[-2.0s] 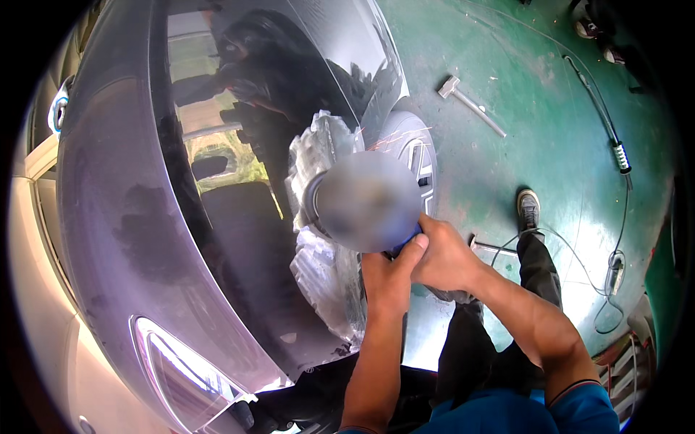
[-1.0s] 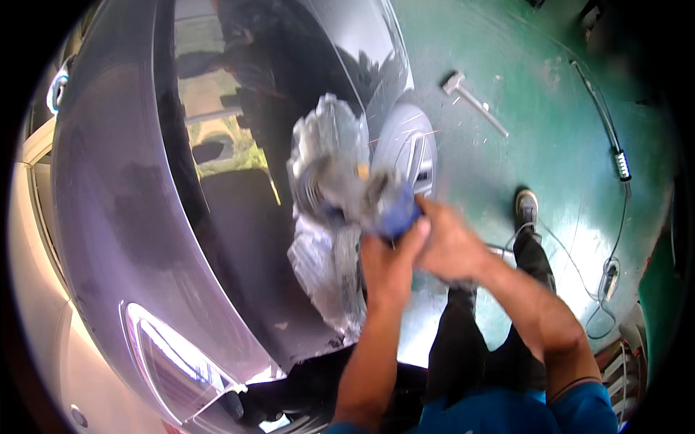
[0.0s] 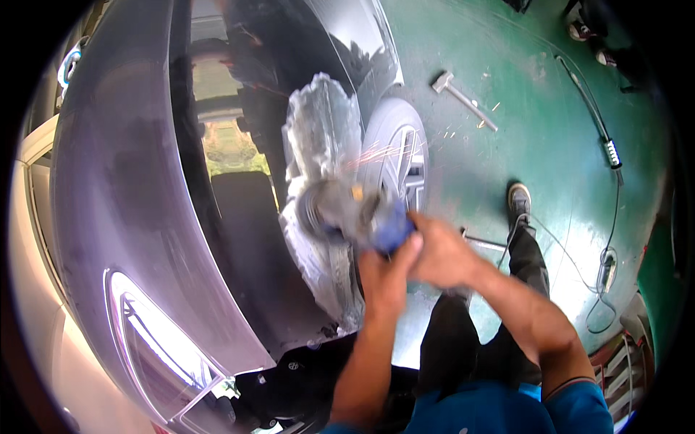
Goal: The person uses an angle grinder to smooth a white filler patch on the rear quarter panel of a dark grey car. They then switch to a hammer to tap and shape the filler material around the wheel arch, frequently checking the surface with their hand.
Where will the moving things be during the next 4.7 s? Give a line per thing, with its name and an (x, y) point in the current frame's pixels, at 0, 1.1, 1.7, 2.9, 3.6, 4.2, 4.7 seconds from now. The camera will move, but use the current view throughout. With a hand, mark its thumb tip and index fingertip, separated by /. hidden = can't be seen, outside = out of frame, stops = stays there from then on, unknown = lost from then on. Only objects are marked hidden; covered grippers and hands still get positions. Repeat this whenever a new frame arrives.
blue and grey angle grinder: (384, 226) (385, 225) (378, 270) (381, 274) (384, 301) (372, 225) (382, 286)
left hand: (415, 237)/(398, 216) (418, 235)/(406, 225) (406, 292)/(396, 276) (406, 283)/(397, 261) (403, 304)/(395, 285) (401, 249)/(395, 237) (407, 303)/(403, 283)
right hand: (405, 257)/(403, 228) (397, 266)/(397, 248) (387, 305)/(394, 275) (390, 303)/(395, 272) (395, 322)/(402, 298) (382, 274)/(385, 258) (395, 313)/(401, 292)

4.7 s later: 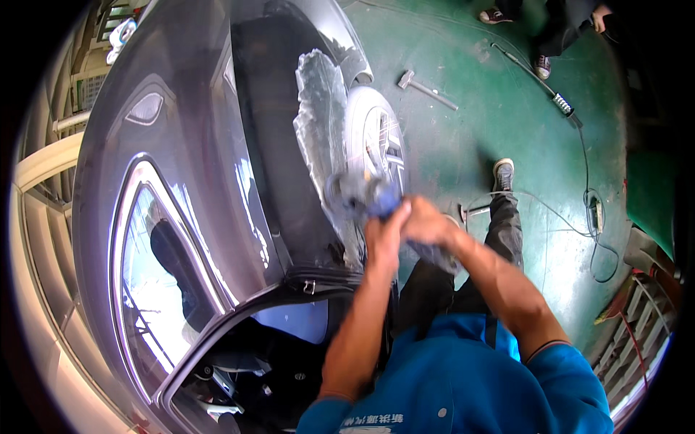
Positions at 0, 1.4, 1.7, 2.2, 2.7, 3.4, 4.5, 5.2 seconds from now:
blue and grey angle grinder: (378, 201) (380, 215) (373, 194) (379, 216) (372, 191) (380, 215) (378, 187) (379, 217)
left hand: (403, 200)/(396, 195) (404, 222)/(400, 214) (397, 199)/(394, 197) (403, 214)/(400, 212) (398, 209)/(399, 206) (403, 228)/(401, 228) (397, 198)/(393, 193) (403, 225)/(401, 221)
right hand: (396, 229)/(397, 213) (392, 245)/(397, 220) (387, 226)/(392, 206) (391, 241)/(395, 224) (388, 229)/(397, 209) (388, 250)/(397, 232) (386, 225)/(396, 202) (392, 252)/(395, 231)

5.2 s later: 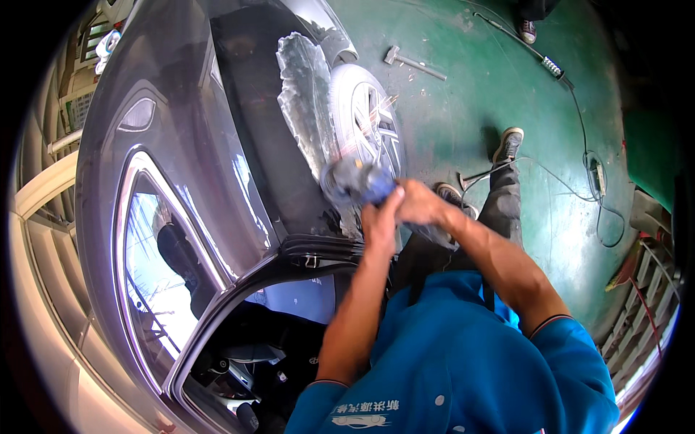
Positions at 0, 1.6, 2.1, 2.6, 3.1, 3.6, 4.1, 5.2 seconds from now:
blue and grey angle grinder: (372, 184) (374, 203) (341, 134) (340, 101) (345, 62) (465, 75) (492, 81) (495, 86)
left hand: (396, 189)/(395, 186) (398, 208)/(392, 208) (370, 143)/(364, 148) (364, 110)/(356, 121) (341, 75)/(327, 82) (296, 76)/(275, 51) (311, 107)/(302, 75) (303, 49)/(283, 23)
right hand: (389, 218)/(392, 198) (388, 231)/(391, 212) (360, 169)/(364, 160) (352, 136)/(358, 131) (354, 80)/(358, 80) (466, 89)/(462, 89) (489, 94)/(486, 96) (494, 97)/(491, 101)

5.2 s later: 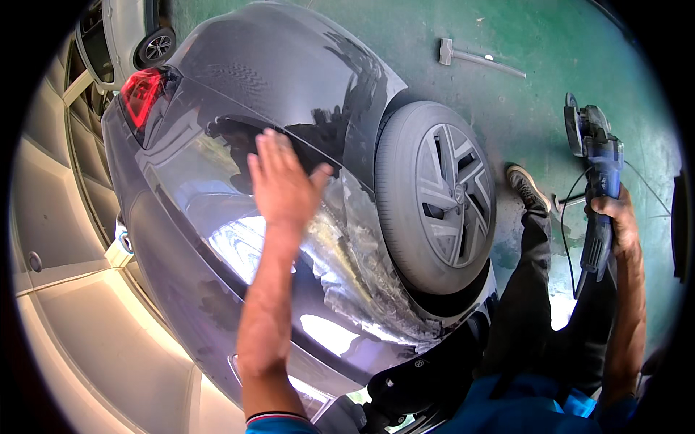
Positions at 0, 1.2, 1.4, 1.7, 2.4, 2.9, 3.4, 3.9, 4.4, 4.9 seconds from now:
blue and grey angle grinder: (604, 169) (441, 216) (373, 231) (381, 297) (386, 311) (383, 294) (369, 261) (369, 255) (381, 309) (347, 220)
left hand: (324, 164)/(277, 134) (395, 326)/(361, 296) (407, 325)/(387, 288) (393, 300)/(393, 276) (401, 313)/(395, 290) (403, 309)/(397, 284) (387, 257)/(383, 241) (396, 284)/(391, 263) (420, 328)/(411, 306) (378, 249)/(373, 231)
right hand: (600, 203)/(595, 190) (454, 261)/(457, 218) (405, 269)/(407, 232) (409, 311)/(412, 283) (407, 324)/(412, 297) (405, 314)/(409, 288) (392, 288)/(399, 256) (399, 293)/(403, 264) (413, 325)/(412, 301) (378, 256)/(385, 235)

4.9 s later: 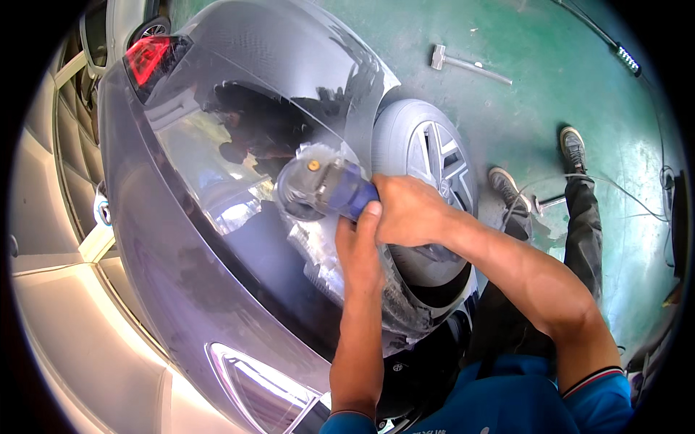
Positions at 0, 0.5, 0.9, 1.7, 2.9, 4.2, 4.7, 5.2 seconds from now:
blue and grey angle grinder: (347, 191) (409, 213) (537, 152) (553, 144) (460, 191) hidden hidden (676, 235)
left hand: (379, 219)/(370, 206) (399, 246)/(370, 223) (321, 139)/(283, 106) (348, 187)/(318, 148) (471, 215)/(464, 201) (404, 273)/(384, 239) (390, 280)/(373, 249) (428, 341)/(424, 318)
right hand: (379, 227)/(384, 208) (440, 239)/(445, 221) (540, 183)/(538, 163) (560, 174)/(556, 152) (469, 217)/(476, 193) (659, 204)/(650, 202) (670, 190)/(662, 185) (665, 183)/(661, 180)

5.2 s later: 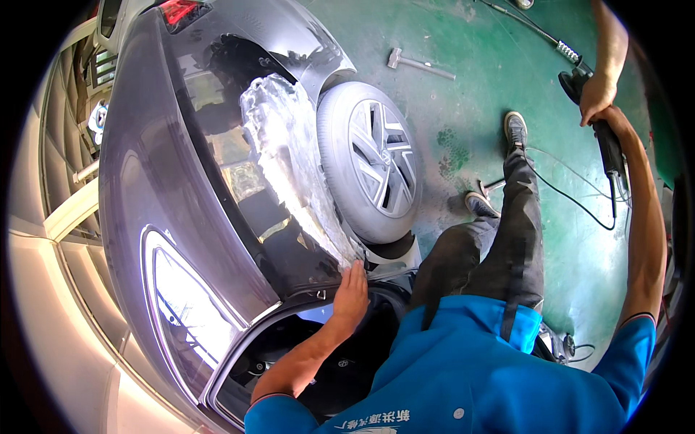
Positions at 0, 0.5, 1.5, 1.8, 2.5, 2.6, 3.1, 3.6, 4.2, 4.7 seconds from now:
blue and grey angle grinder: (601, 117) (523, 1) outside outside outside outside outside hidden hidden hidden
dark grey car door: hidden hidden outside outside outside outside (368, 389) (321, 369) (333, 350) (333, 350)
left hand: (366, 296)/(363, 266) (421, 329)/(419, 321) (558, 408)/(562, 402) (557, 397)/(561, 391) (557, 418)/(558, 411) outside (381, 388)/(347, 392) (360, 291)/(345, 274) (388, 253)/(369, 243) (378, 250)/(359, 250)
right hand: (597, 120)/(596, 123) (548, 41)/(550, 20) (528, 125)/(520, 111) (519, 140)/(512, 129) (529, 118)/(527, 108) (525, 130)/(523, 119) (523, 137)/(525, 126) (566, 141)/(568, 134) (429, 175)/(427, 171) (410, 173)/(406, 171)

